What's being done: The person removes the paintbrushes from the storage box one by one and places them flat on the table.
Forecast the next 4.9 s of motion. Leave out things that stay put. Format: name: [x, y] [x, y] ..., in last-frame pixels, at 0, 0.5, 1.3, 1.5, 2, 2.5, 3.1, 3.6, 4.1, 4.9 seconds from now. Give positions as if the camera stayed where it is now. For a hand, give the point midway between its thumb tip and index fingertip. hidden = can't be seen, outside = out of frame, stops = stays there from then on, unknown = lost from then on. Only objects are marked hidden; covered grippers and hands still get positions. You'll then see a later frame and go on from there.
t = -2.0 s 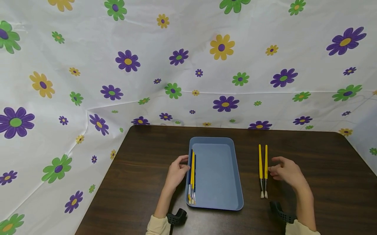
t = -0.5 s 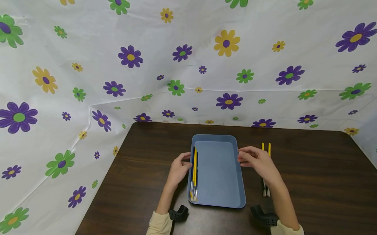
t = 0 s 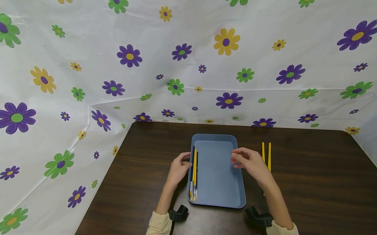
right hand: [235, 154] [233, 154] [228, 157] [226, 158] [218, 163] [209, 167] [206, 167] [202, 170] [201, 172] [198, 173]

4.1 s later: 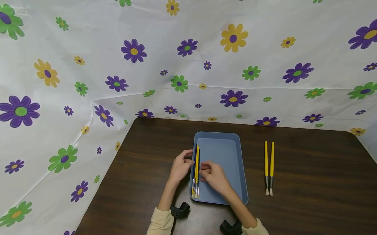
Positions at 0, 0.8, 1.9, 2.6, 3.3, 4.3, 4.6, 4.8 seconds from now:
right hand: [203, 170] [201, 171] [199, 171] [196, 172] stops

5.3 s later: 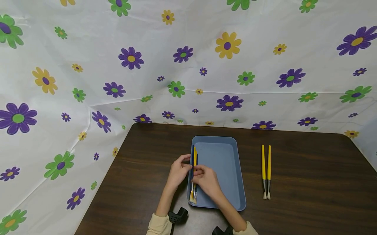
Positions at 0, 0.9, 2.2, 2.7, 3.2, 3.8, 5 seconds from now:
dark blue paintbrush: [193, 172] [202, 163] [233, 149] [247, 147] [259, 148] [273, 149] [277, 168]
right hand: [195, 176] [205, 167] [237, 152] [251, 149] [265, 149] [277, 153] [284, 169]

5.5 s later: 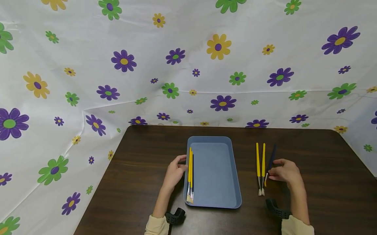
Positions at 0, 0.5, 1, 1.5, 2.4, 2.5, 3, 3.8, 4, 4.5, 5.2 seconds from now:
right hand: [277, 167] [277, 167] [280, 161] [278, 158] [263, 149] [257, 149] [234, 154] [213, 163] [210, 164] [201, 170] [197, 174]

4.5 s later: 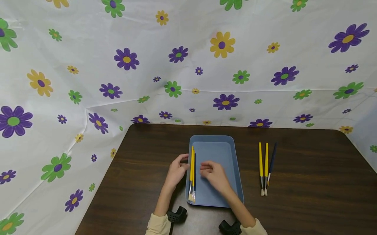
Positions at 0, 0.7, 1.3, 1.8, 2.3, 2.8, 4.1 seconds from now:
wide yellow paintbrush: [191, 173] [191, 173] [191, 173] [191, 173] [190, 173] [190, 172] [195, 166]
right hand: [203, 170] [199, 173] [196, 175] [194, 176] [192, 175] [192, 175] [198, 170]

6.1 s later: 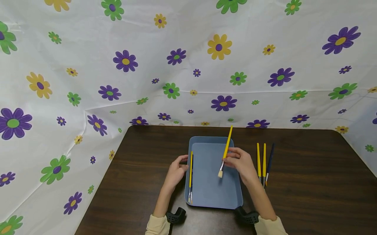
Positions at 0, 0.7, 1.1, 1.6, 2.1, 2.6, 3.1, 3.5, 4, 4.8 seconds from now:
wide yellow paintbrush: [226, 152] [246, 149] [250, 149] [250, 154] [248, 161] [248, 163] stops
right hand: [229, 154] [248, 152] [254, 152] [255, 156] [253, 161] [253, 164] [254, 166] [255, 166] [255, 164] [248, 156]

